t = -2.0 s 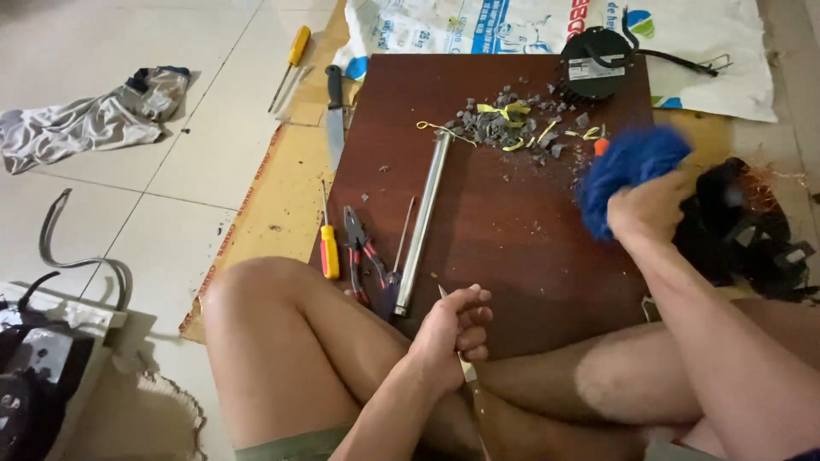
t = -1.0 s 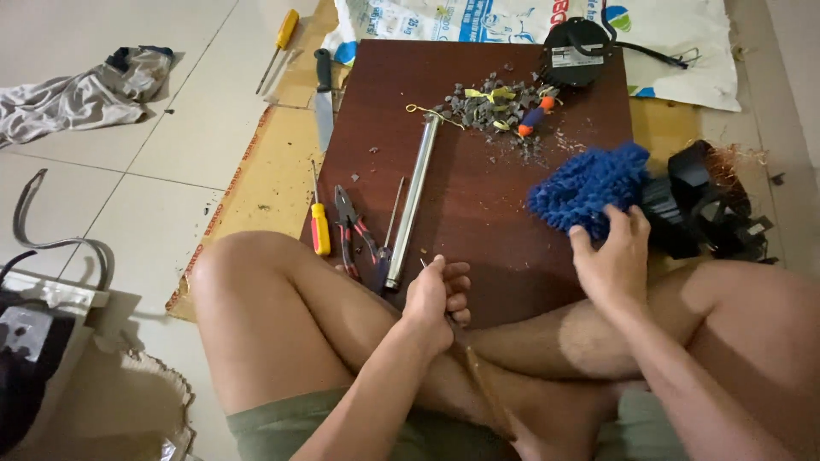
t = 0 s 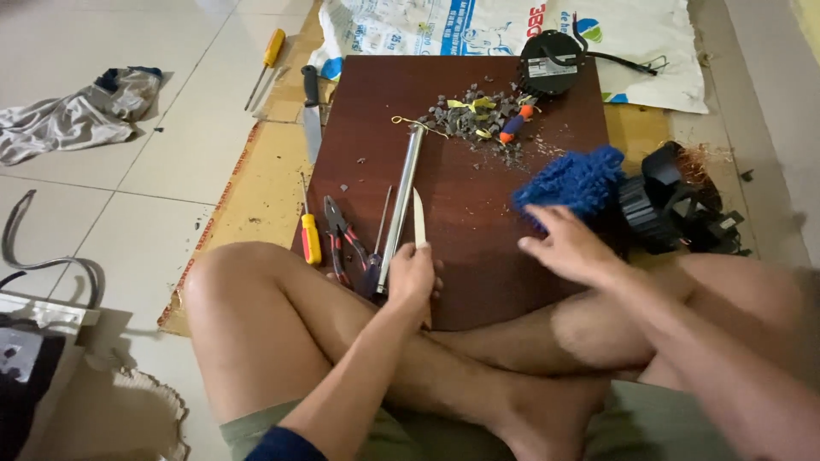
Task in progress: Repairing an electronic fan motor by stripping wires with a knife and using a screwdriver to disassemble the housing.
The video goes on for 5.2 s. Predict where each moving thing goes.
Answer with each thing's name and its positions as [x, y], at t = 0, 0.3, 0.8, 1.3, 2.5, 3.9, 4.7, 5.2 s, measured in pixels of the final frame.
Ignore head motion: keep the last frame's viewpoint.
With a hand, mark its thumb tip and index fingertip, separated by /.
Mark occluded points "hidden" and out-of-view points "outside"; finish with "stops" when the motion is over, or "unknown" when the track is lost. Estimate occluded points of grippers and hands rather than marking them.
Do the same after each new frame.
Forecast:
blue microfiber mitt: [573, 187] [595, 170] [561, 182] stops
wooden-handled knife: [422, 251] [355, 211] [375, 219] [378, 215] [374, 219] [381, 230] stops
round black motor housing with green circuit board: [651, 213] [651, 213] [651, 213] [646, 203] [532, 236] [536, 245] [530, 261] [534, 259]
dark-handled screwdriver: [378, 243] [378, 243] [378, 243] hidden hidden hidden [481, 376] [471, 366]
left hand: [426, 247]/[431, 252] [360, 225]/[360, 223] [377, 236]/[374, 229] [400, 232]/[384, 222] [404, 249]/[390, 236] [381, 247]/[378, 237] [468, 363]/[487, 354] [468, 343]/[479, 334]
right hand: [522, 246]/[525, 210] [554, 241]/[565, 209] [558, 230]/[567, 213] [689, 196]/[623, 213] [515, 221]/[549, 195] [562, 214]/[572, 229] [548, 243]/[559, 230] [550, 240]/[558, 229]

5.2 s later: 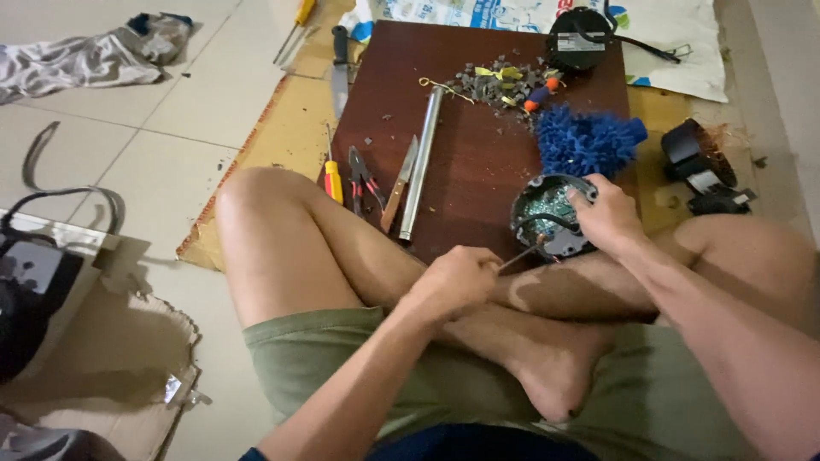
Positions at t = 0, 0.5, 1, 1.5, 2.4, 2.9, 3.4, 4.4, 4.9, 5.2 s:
round black motor housing with green circuit board: [552, 216] [566, 210] [569, 213] [583, 214] [576, 212] [574, 214] [576, 212] [569, 211] [569, 212] [575, 208]
dark-handled screwdriver: [505, 265] [546, 245] [513, 249] [547, 241] [536, 237] [536, 242] [543, 234] [527, 239] [538, 247] [542, 243]
left hand: [493, 267]/[501, 265] [548, 281]/[546, 283] [506, 252]/[513, 248] [551, 271]/[546, 259] [529, 277]/[528, 254] [527, 269]/[525, 263] [535, 268]/[533, 244] [521, 252]/[523, 250] [528, 277]/[531, 261] [536, 268]/[537, 252]
right hand: [572, 193]/[580, 186] [591, 186]/[602, 181] [547, 176]/[550, 162] [586, 179]/[578, 187] [573, 174]/[570, 190] [569, 172]/[582, 189] [576, 173]/[588, 188] [586, 171]/[592, 172] [584, 187]/[583, 174] [590, 179]/[591, 167]

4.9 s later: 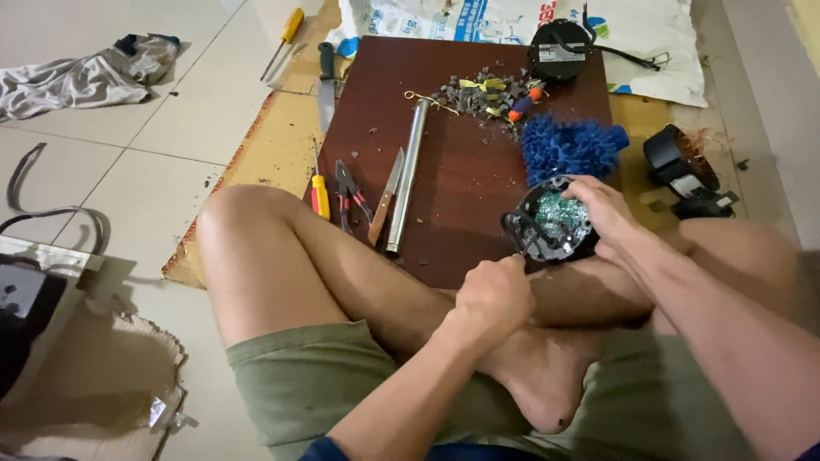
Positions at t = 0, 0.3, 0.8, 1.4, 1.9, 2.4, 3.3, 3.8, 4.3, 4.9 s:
round black motor housing with green circuit board: [555, 220] [560, 216] [553, 224] [551, 226] [547, 223] [543, 230] [535, 229] [534, 230] [530, 228] [512, 181]
dark-handled screwdriver: [524, 256] [527, 252] [519, 258] hidden hidden hidden hidden [500, 234] [497, 236] [442, 227]
left hand: [515, 286]/[518, 270] [522, 277]/[524, 261] [510, 292]/[511, 272] [500, 266]/[499, 283] [509, 284]/[511, 288] [495, 261]/[494, 264] [483, 271]/[489, 287] [488, 263]/[490, 247] [491, 261]/[485, 257] [439, 223]/[440, 218]
right hand: [568, 195]/[567, 182] [574, 187]/[575, 175] [560, 191]/[570, 194] [556, 190]/[565, 192] [558, 180]/[566, 185] [548, 187]/[551, 195] [547, 183]/[554, 190] [549, 186]/[551, 194] [545, 185]/[546, 188] [520, 172]/[502, 165]

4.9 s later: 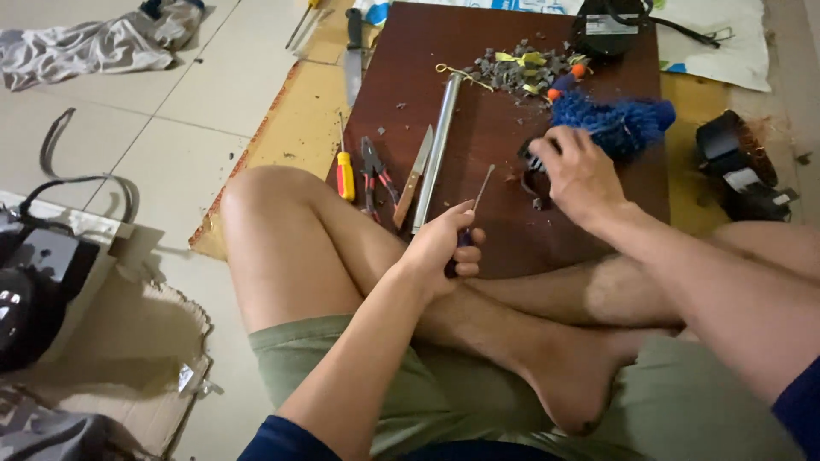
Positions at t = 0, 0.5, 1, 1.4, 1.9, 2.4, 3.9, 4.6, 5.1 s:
round black motor housing with green circuit board: [548, 169] [609, 153] [602, 198] [591, 215] [581, 217] [582, 216] [584, 212] [576, 213] [575, 217]
dark-handled screwdriver: [471, 215] [492, 221] [509, 249] [532, 236] [525, 237] [533, 242] [536, 234] [525, 218] [526, 232]
left hand: [470, 212]/[469, 205] [496, 234]/[497, 214] [511, 263]/[517, 246] [519, 252]/[532, 249] [510, 257]/[507, 255] [517, 271]/[515, 277] [526, 281]/[525, 250] [507, 234]/[515, 230] [517, 259]/[520, 239]
right hand: [559, 159]/[539, 151] [640, 170]/[657, 138] [593, 177]/[621, 155] [576, 162]/[569, 168] [560, 162]/[563, 166] [543, 165]/[550, 175] [577, 157]/[592, 181] [566, 156]/[586, 177] [576, 159]/[582, 181]

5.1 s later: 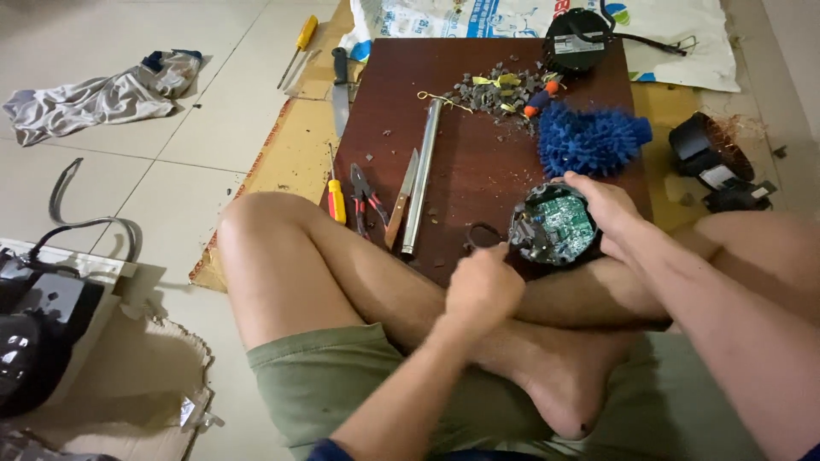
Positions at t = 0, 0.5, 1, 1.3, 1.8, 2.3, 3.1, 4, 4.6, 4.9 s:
round black motor housing with green circuit board: [553, 224] [556, 224] [539, 220] [534, 220] [530, 230] stops
dark-handled screwdriver: [509, 242] [504, 248] [486, 246] [483, 238] [481, 260] [483, 256] [494, 255] [497, 256] [499, 257] [489, 255]
left hand: [502, 268]/[504, 249] [501, 257]/[507, 241] [480, 265]/[485, 253] [466, 261]/[480, 257] [470, 278]/[479, 275] [452, 270]/[449, 276] [493, 301]/[485, 270] [496, 264]/[496, 271] [489, 277]/[493, 262] [467, 284]/[485, 265]
right hand: [546, 168]/[557, 189] [550, 166]/[556, 184] [528, 161]/[543, 173] [551, 205]/[570, 187] [536, 201]/[547, 192] [529, 203]/[539, 194] [539, 203]/[555, 195] [537, 204]/[548, 197] [543, 203]/[557, 199] [541, 204]/[557, 197]

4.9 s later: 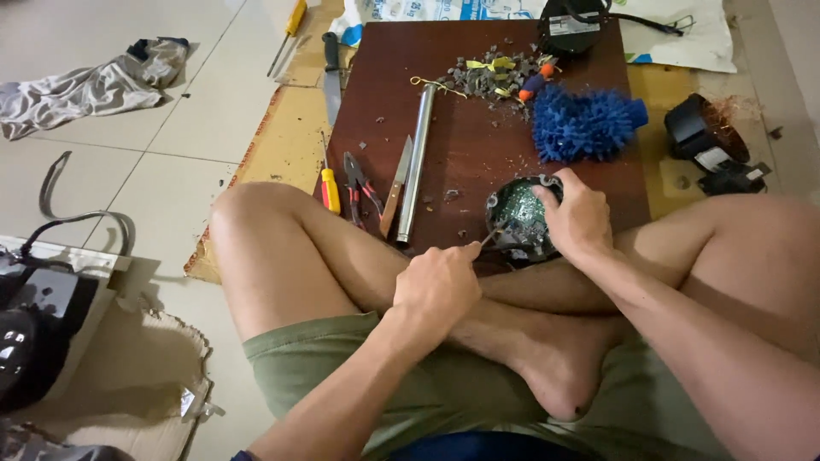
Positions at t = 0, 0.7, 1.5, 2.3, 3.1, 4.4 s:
round black motor housing with green circuit board: [525, 219] [525, 218] [525, 217] [527, 217] [530, 216] [543, 198]
left hand: [461, 272]/[479, 253] [454, 282]/[478, 257] [450, 277]/[476, 252] [450, 245]/[466, 244] [470, 249]/[486, 244] [488, 251]/[487, 238]
right hand: [534, 191]/[550, 183] [535, 190]/[550, 183] [535, 189]/[548, 182] [533, 189]/[548, 179] [540, 182]/[551, 179] [570, 177]/[585, 169]

